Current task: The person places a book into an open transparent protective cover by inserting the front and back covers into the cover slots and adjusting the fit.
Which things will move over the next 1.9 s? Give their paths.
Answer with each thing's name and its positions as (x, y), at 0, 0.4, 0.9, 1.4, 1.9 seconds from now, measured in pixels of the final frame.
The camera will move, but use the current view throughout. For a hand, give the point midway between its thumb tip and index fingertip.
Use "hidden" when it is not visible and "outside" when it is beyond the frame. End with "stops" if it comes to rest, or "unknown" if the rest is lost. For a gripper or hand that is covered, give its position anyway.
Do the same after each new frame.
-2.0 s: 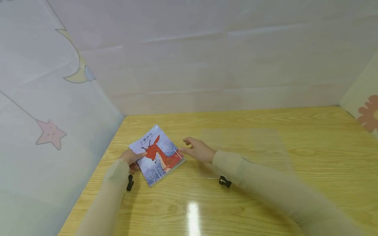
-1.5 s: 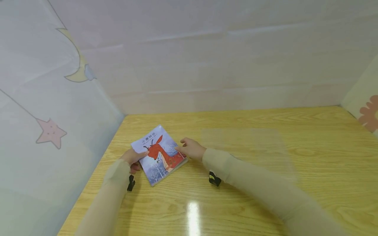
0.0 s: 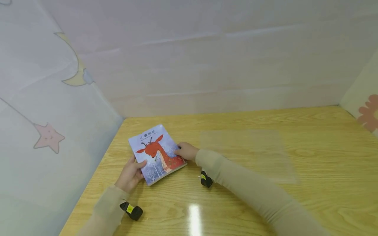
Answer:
picture book with a red deer: (157, 154) (158, 149) (164, 150) (169, 152) (173, 152)
left hand: (146, 155) (146, 151) (151, 153) (155, 154) (159, 154)
right hand: (178, 151) (178, 142) (182, 145) (187, 147) (192, 148)

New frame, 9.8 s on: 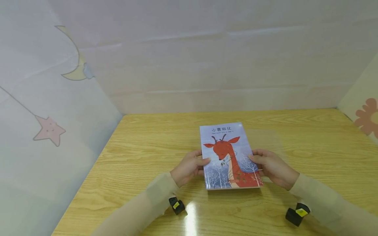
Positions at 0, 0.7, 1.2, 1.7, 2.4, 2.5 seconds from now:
picture book with a red deer: (230, 155) (234, 156) (237, 157) (240, 157) stops
left hand: (215, 156) (219, 156) (222, 158) (226, 158) stops
right hand: (252, 156) (255, 157) (258, 158) (263, 158) stops

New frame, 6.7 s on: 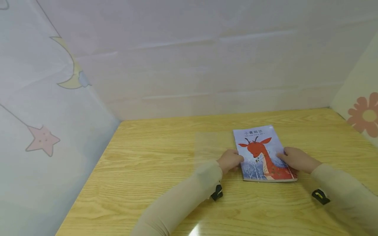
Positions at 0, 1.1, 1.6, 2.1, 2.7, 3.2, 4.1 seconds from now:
picture book with a red deer: hidden (263, 155) (263, 153) (262, 152) (259, 154) (256, 154) (253, 154)

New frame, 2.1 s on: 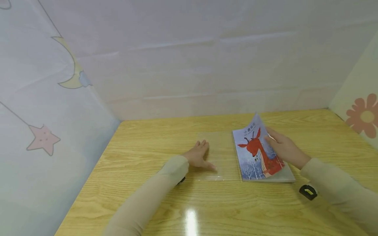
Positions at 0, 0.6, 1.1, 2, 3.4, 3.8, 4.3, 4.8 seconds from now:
picture book with a red deer: (261, 152) (259, 154) (255, 154) (253, 154) hidden (252, 154) stops
right hand: (269, 131) (247, 138) (238, 147) (232, 153) unknown

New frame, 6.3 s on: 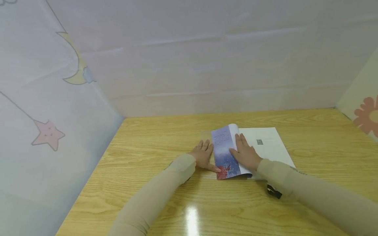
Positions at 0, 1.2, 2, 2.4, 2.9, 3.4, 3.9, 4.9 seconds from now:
picture book with a red deer: (253, 152) (252, 152) (250, 152) (250, 153) (249, 152) hidden hidden (243, 153)
right hand: (238, 142) (235, 145) (236, 145) (242, 148) (239, 150) unknown

